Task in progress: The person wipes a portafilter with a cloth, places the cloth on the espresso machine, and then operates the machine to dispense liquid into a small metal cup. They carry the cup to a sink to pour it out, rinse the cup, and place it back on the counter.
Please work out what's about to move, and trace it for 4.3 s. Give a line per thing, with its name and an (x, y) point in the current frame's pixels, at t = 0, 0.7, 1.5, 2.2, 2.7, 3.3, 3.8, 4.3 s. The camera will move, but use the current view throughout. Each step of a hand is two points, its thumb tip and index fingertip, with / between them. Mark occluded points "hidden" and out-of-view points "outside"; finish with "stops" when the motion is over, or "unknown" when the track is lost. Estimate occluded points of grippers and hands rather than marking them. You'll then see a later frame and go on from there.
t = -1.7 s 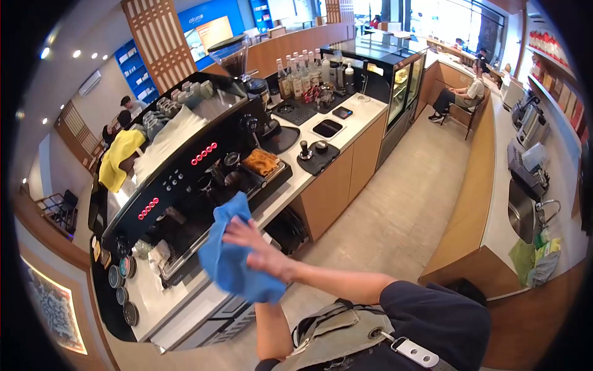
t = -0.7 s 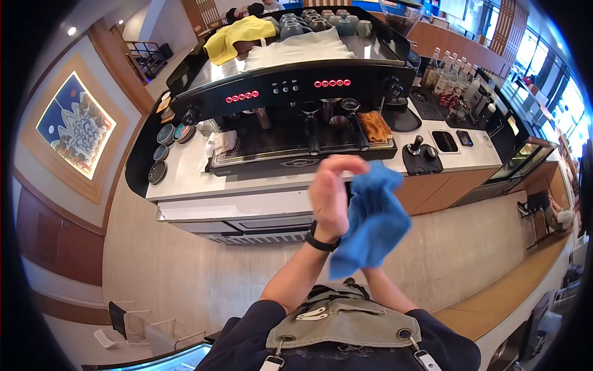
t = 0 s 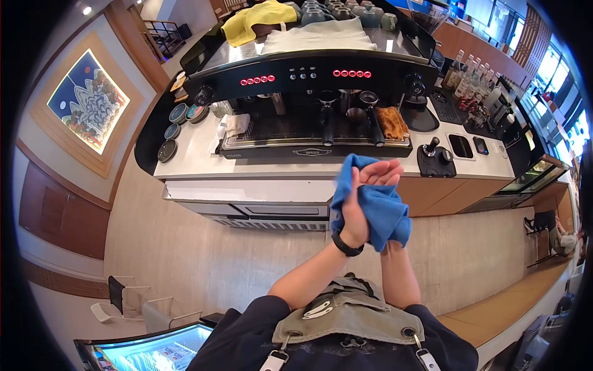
blue cloth: (378, 208) (394, 202) (395, 183) (358, 48) (359, 7) (345, 3) (346, 11) (346, 11)
left hand: (356, 175)/(387, 163) (394, 189)/(400, 190) (355, 167)/(347, 156) (330, 0)/outside outside outside (281, 87)/(298, 54) (288, 183)/(291, 172)
right hand: (396, 193)/(380, 179) (375, 209)/(383, 190) (400, 177)/(392, 168) (397, 42)/(390, 39) outside (395, 4)/outside (498, 94)/(490, 86) (318, 132)/(336, 124)

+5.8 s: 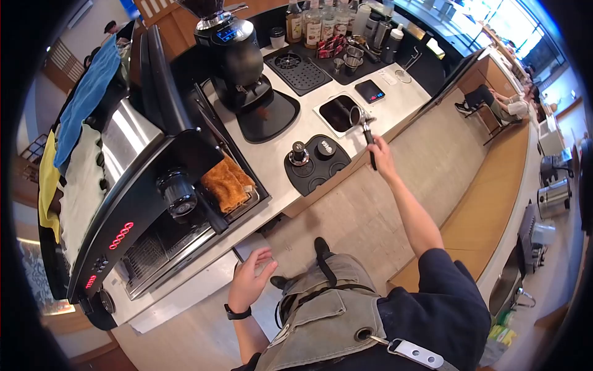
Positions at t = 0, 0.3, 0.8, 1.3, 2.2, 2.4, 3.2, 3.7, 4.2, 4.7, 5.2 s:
black-handled portafilter: (365, 128) (357, 108) (352, 105) (355, 114) (358, 104) (358, 99) (360, 111) (336, 197) (169, 273) (190, 279) (244, 282)
left hand: (277, 266)/(268, 250) (288, 269)/(276, 257) (292, 267)/(279, 254) (288, 269)/(277, 258) (281, 303)/(280, 301) (276, 298)/(275, 296) (277, 297)/(276, 296) (230, 293)/(230, 292) (103, 261)/(77, 248) (145, 286)/(141, 285) (185, 222)/(157, 215)
right hand: (369, 146)/(369, 138) (366, 124)/(367, 111) (365, 126)/(364, 110) (365, 131)/(364, 116) (368, 122)/(368, 107) (368, 119)/(367, 103) (366, 129)/(365, 120) (350, 218)/(336, 210) (189, 290)/(185, 283) (207, 299)/(205, 288) (260, 304)/(255, 289)

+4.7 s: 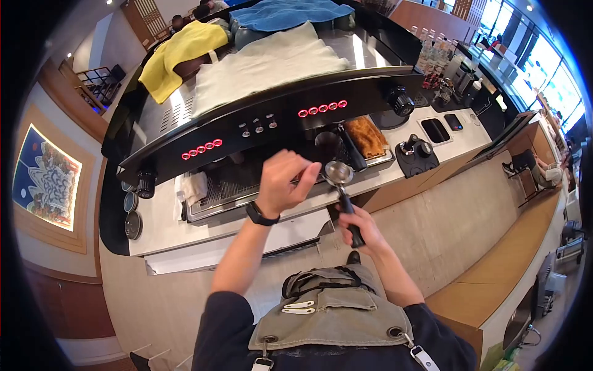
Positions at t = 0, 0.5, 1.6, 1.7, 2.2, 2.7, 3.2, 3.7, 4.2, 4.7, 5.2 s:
black-handled portafilter: (341, 187) (390, 202) (399, 197) (400, 197) (384, 192) (357, 173) (329, 161) (322, 147) (317, 148) (329, 147) (317, 150)
black-handled portafilter: (348, 146) (348, 146) (345, 134) (342, 136) (276, 154) (274, 155) (277, 164) (282, 178) stops
small metal cup: (327, 144) (323, 142) (248, 171) (248, 171) (248, 171) (248, 171) (248, 171) (248, 171) hidden hidden hidden
left hand: (317, 163)/(311, 161) (332, 150)/(304, 134) (361, 146)/(342, 148) (356, 154)/(341, 158) (288, 166)/(274, 172) (287, 168)/(274, 177) (344, 109)/(351, 73) (335, 72)/(318, 42) (339, 68)/(316, 48) (334, 63)/(315, 51) (334, 62)/(315, 52)
right hand: (344, 215)/(337, 208) (390, 229)/(383, 220) (403, 225)/(395, 216) (404, 225)/(396, 216) (392, 223)/(383, 213) (362, 202)/(354, 194) (333, 187)/(328, 181) (317, 174)/(317, 168) (304, 169)/(307, 166) (330, 144)/(326, 145) (317, 169)/(313, 165)

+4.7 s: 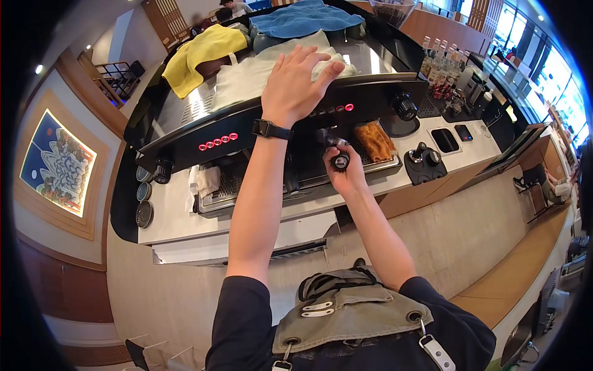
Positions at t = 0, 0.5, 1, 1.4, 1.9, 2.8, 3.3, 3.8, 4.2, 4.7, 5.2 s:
black-handled portafilter: (337, 148) (326, 151) (331, 150) (332, 148) (339, 142) (349, 138) (336, 153) (339, 152) (318, 152) (326, 149) (328, 149)
left hand: (340, 68)/(325, 58) (339, 67)/(324, 58) (341, 67)/(325, 59) (343, 70)/(325, 60) (341, 70)/(326, 60) (341, 71)/(326, 60) (342, 71)/(326, 60) (341, 71)/(326, 60) (349, 104)/(334, 61) (345, 107)/(335, 64) (351, 102)/(346, 57)
right hand: (338, 145)/(334, 147) (325, 169)/(322, 165) (342, 178)/(331, 165) (341, 172)/(342, 153) (347, 165)/(344, 152) (354, 154)/(350, 145) (342, 151)/(339, 153) (346, 150)/(337, 152) (318, 154)/(316, 157) (337, 177)/(331, 162) (339, 177)/(331, 163)

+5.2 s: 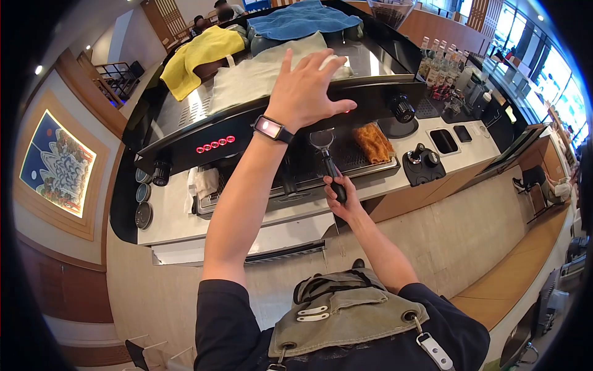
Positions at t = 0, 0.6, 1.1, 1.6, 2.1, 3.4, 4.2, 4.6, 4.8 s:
black-handled portafilter: (325, 151) (335, 155) (331, 154) (335, 157) (341, 155) (336, 160) stops
orange cloth: (372, 143) (372, 143) (372, 143) (372, 143) (372, 143) (372, 143) (380, 141) (397, 136) (407, 164)
left hand: (348, 104)/(343, 59) (354, 106)/(348, 56) (359, 101)/(343, 56) (359, 99)/(344, 60) (360, 97)/(343, 61) (367, 124)/(362, 120) (378, 143)/(358, 131) (396, 137)/(385, 129) (409, 172)/(397, 155)
right hand: (336, 179)/(329, 165) (347, 181)/(343, 159) (352, 179)/(342, 157) (355, 183)/(345, 159) (354, 180)/(352, 175) (342, 186)/(332, 186) (339, 187)/(331, 193) (338, 185)/(333, 191) (345, 188)/(333, 190)

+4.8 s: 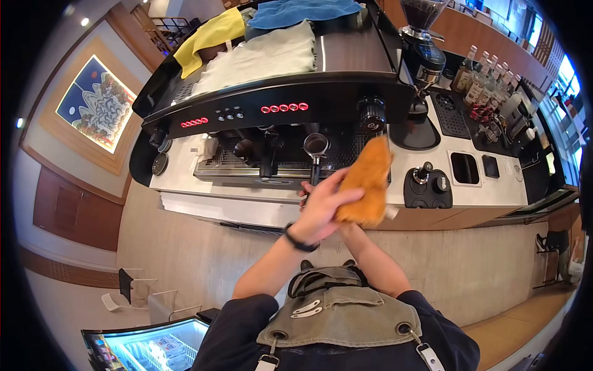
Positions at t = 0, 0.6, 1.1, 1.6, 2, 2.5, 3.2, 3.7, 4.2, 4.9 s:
black-handled portafilter: (316, 157) (314, 158) (309, 157) (309, 155) (310, 156) (313, 157) (312, 159) (299, 203) (297, 253) (332, 270)
orange cloth: (368, 183) (252, 245) (241, 225) (240, 219) (239, 217) (247, 217) (260, 215) (287, 203) (290, 237) (332, 258)
left hand: (359, 193)/(361, 169) (242, 237)/(252, 233) (235, 224)/(240, 217) (230, 219)/(239, 215) (229, 212)/(241, 207) (237, 215)/(247, 208) (251, 213)/(261, 206) (274, 198)/(292, 197) (275, 225)/(294, 226) (317, 244)/(332, 246)
right hand: (314, 187)/(306, 185) (303, 177)/(305, 189) (298, 179)/(301, 189) (299, 177)/(301, 187) (298, 177)/(301, 187) (302, 179)/(304, 189) (302, 180)/(305, 190) (283, 226)/(285, 239) (278, 265)/(277, 280) (313, 287)/(314, 284)

